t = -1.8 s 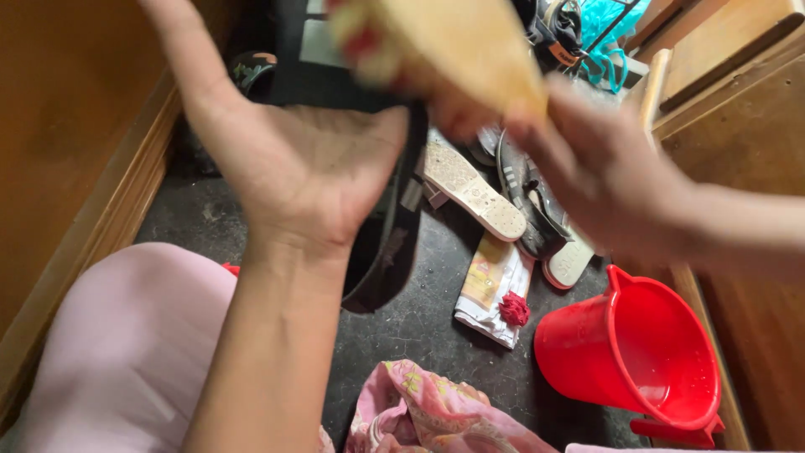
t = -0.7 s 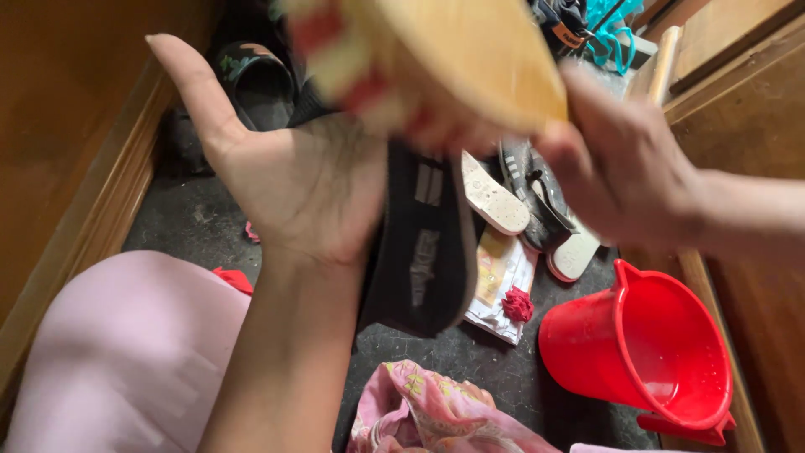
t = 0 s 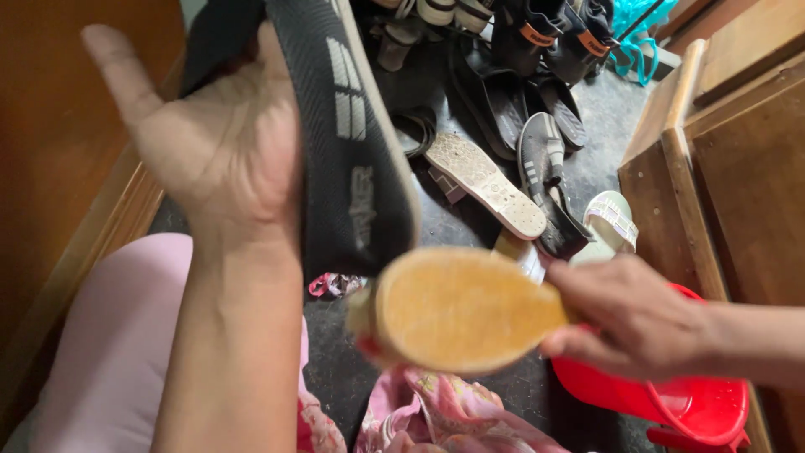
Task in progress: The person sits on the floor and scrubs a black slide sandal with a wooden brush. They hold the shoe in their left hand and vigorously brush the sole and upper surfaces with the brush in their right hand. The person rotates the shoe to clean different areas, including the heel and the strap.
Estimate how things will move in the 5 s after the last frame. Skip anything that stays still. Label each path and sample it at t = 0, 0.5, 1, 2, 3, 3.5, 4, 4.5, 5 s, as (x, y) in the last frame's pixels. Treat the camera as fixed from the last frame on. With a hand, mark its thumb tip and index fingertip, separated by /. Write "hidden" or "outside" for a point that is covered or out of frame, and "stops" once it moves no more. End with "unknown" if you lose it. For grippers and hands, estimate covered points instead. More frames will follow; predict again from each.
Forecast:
wooden brush with red and cream bristles: (472, 311) (438, 137) (438, 290) (369, 87) (382, 56) (786, 121) (801, 201) (747, 219) (739, 222)
black slip-on shoe with grey stripes: (340, 113) (316, 73) (327, 105) hidden (396, 157) (407, 128) (361, 160) stops
black slip-on shoe with grey stripes: (550, 182) (550, 182) (550, 182) (550, 182) (550, 182) (550, 182) (550, 182) (565, 151) (575, 146)
left hand: (68, 15)/outside (149, 30)/outside (193, 36)/outside (464, 129)/(445, 124) (457, 193)/(445, 171) (409, 48)/(445, 44) (472, 125)/(422, 111) (571, 177)/(552, 183) (589, 164)/(547, 162)
right hand: (544, 350)/(552, 300) (537, 191)/(590, 150) (523, 315)/(564, 269) (557, 156)/(605, 80) (499, 161)/(593, 113) outside/(777, 182) outside/(781, 247) (784, 223)/(737, 276) (773, 238)/(723, 283)

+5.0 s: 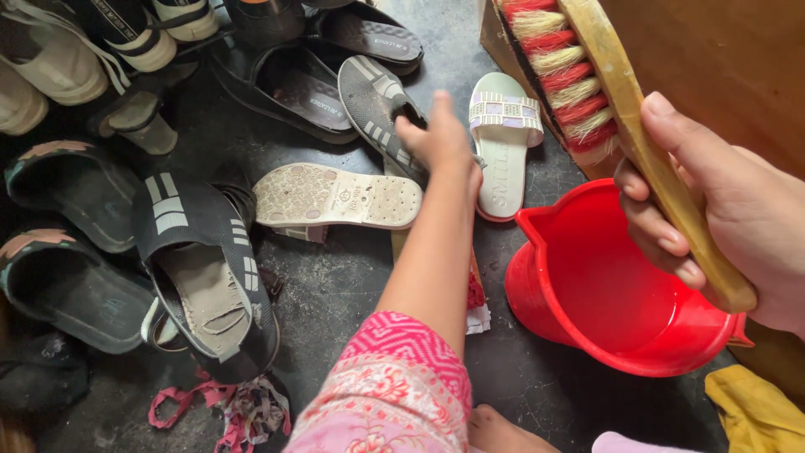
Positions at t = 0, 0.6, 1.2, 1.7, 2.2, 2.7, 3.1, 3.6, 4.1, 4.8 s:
wooden brush with red and cream bristles: (616, 107) (609, 109) (576, 92) (33, 69) outside outside outside outside (150, 218) (172, 114)
black slip-on shoe with grey stripes: (205, 274) (205, 274) (205, 274) (205, 274) (205, 274) (205, 274) (205, 274) (205, 274) (246, 302) (203, 292)
black slip-on shoe with grey stripes: (387, 116) (363, 118) hidden hidden hidden hidden hidden hidden hidden hidden
left hand: (439, 95)/(404, 115) (351, 81)/(377, 81) (56, 148)/(215, 86) outside outside outside outside outside outside outside
right hand: (671, 107)/(643, 199) (659, 99)/(636, 194) (643, 97)/(633, 194) (133, 85)/(320, 127) outside outside outside outside/(86, 250) (210, 299)/(201, 233) (270, 196)/(264, 166)

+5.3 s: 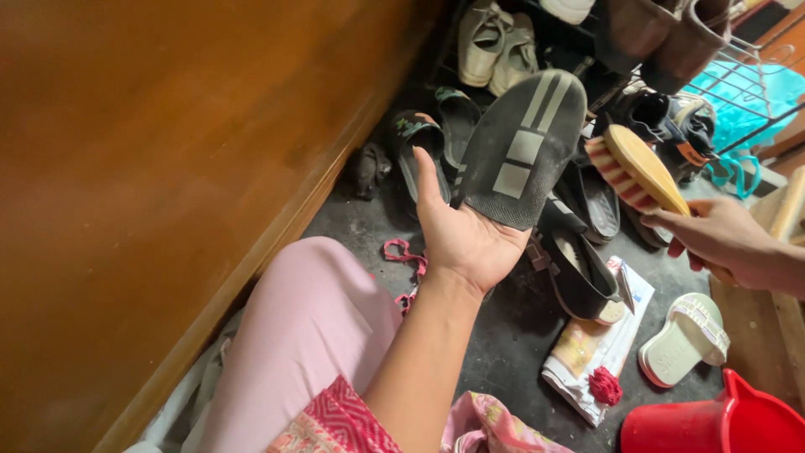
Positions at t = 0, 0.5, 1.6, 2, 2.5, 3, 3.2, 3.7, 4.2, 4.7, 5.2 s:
wooden brush with red and cream bristles: (642, 174) (654, 135) (682, 67) (558, 139) (560, 144) (554, 168) (555, 168) (556, 171) (583, 126) (573, 106) (570, 86)
black slip-on shoe with grey stripes: (516, 161) (528, 175) (519, 184) (506, 195) (506, 191) (490, 191) (491, 192) (492, 193) (521, 183) (527, 168) (531, 155)
left hand: (412, 147)/(507, 134) (420, 147)/(525, 139) (423, 152)/(526, 136) (421, 152)/(516, 134) (418, 149)/(514, 130) (411, 149)/(518, 133) (409, 150)/(521, 131) (410, 152)/(520, 134) (421, 143)/(522, 121) (407, 132)/(520, 104) (404, 131)/(520, 105)
right hand: (649, 220)/(665, 236) (657, 190)/(680, 214) (692, 140)/(705, 150) (611, 202)/(622, 144) (610, 200)/(614, 138) (595, 227)/(600, 158) (596, 228)/(597, 158) (596, 229)/(597, 159) (620, 176)/(619, 111) (617, 166)/(610, 93) (629, 168)/(612, 106)

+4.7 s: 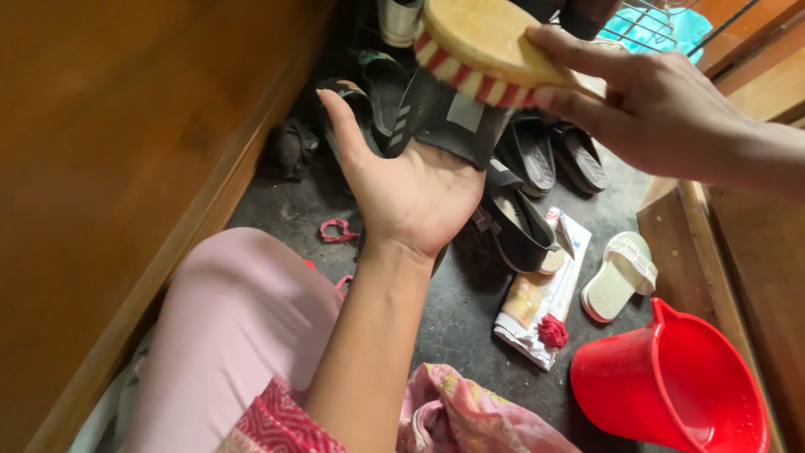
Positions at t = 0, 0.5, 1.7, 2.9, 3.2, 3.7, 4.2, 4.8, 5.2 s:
wooden brush with red and cream bristles: (493, 50) (488, 29) (452, 94) (548, 23) (483, 45) (522, 33) (541, 29) (539, 15) (471, 142)
black slip-on shoe with grey stripes: (453, 121) (455, 106) (471, 141) (477, 119) (461, 122) (474, 112) (477, 112) (467, 93) (463, 71)
left hand: (317, 93)/(437, 52) (313, 92)/(437, 53) (426, 73)/(476, 49) (377, 74)/(499, 47) (360, 65)/(460, 29) (319, 93)/(471, 48) (320, 106)/(467, 61) (307, 97)/(455, 54) (308, 91)/(429, 86)
right hand: (542, 110)/(528, 32) (556, 112)/(532, 47) (566, 131)/(534, 62) (570, 35)/(560, 17) (557, 88)/(531, 43) (572, 83)/(561, 4) (589, 73)/(587, 2) (590, 72)/outside (544, 216)/(518, 126)

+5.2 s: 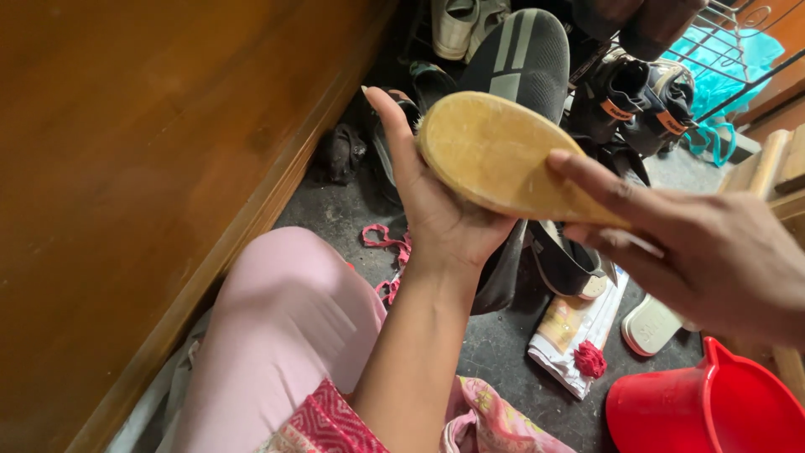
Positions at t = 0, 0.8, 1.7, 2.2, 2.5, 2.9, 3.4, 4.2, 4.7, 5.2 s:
wooden brush with red and cream bristles: (518, 161) (509, 141) (564, 46) (577, 48) (517, 85) (560, 47) (588, 35) (564, 83) (505, 183) (537, 53)
black slip-on shoe with grey stripes: (518, 91) (509, 94) (522, 114) (522, 118) (502, 142) (479, 138) (520, 142) (516, 157) (480, 110) (510, 139)
left hand: (366, 102)/(481, 104) (365, 112)/(492, 92) (362, 91)/(515, 50) (352, 89)/(518, 47) (461, 74)/(518, 67) (567, 191)/(555, 155) (568, 193)/(550, 138) (455, 104)/(494, 89) (416, 103)/(486, 112) (393, 85)/(490, 73)
right hand: (589, 241)/(570, 148) (581, 215)/(558, 133) (597, 75)/(585, 25) (622, 65)/(626, 48) (597, 156)/(581, 68) (613, 112)/(617, 24) (626, 95)/(635, 4) (616, 144)/(615, 61) (581, 273)/(566, 189) (569, 81)/(578, 18)

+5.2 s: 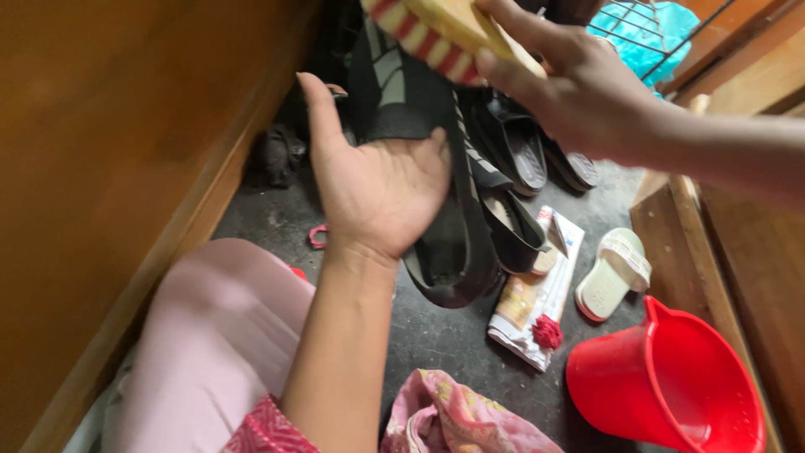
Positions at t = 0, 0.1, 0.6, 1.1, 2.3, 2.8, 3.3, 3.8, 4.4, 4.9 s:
wooden brush with red and cream bristles: (450, 35) (431, 65) (468, 10) (453, 78) outside (430, 71) (389, 125) (392, 156) (461, 120) (520, 47)
black slip-on shoe with grey stripes: (430, 126) (425, 145) (422, 114) (438, 157) (433, 103) (366, 174) (358, 197) (386, 180) (382, 193) (399, 153)
left hand: (300, 78)/(400, 58) (301, 88)/(386, 61) (298, 65)/(419, 43) (298, 75)/(411, 49) (297, 104)/(409, 67) (467, 120)/(441, 126) (456, 149)/(455, 131) (461, 175)/(456, 159) (457, 176)/(458, 170) (451, 167)/(443, 173)
right hand: (483, 62)/outside (491, 135)/(486, 52) (500, 42)/outside (518, 153)/(509, 56) (571, 33)/outside (532, 126)/(510, 38) (539, 161)/(486, 89) (529, 181)/(466, 118) (565, 163)/(507, 102) (576, 92)/(546, 18)

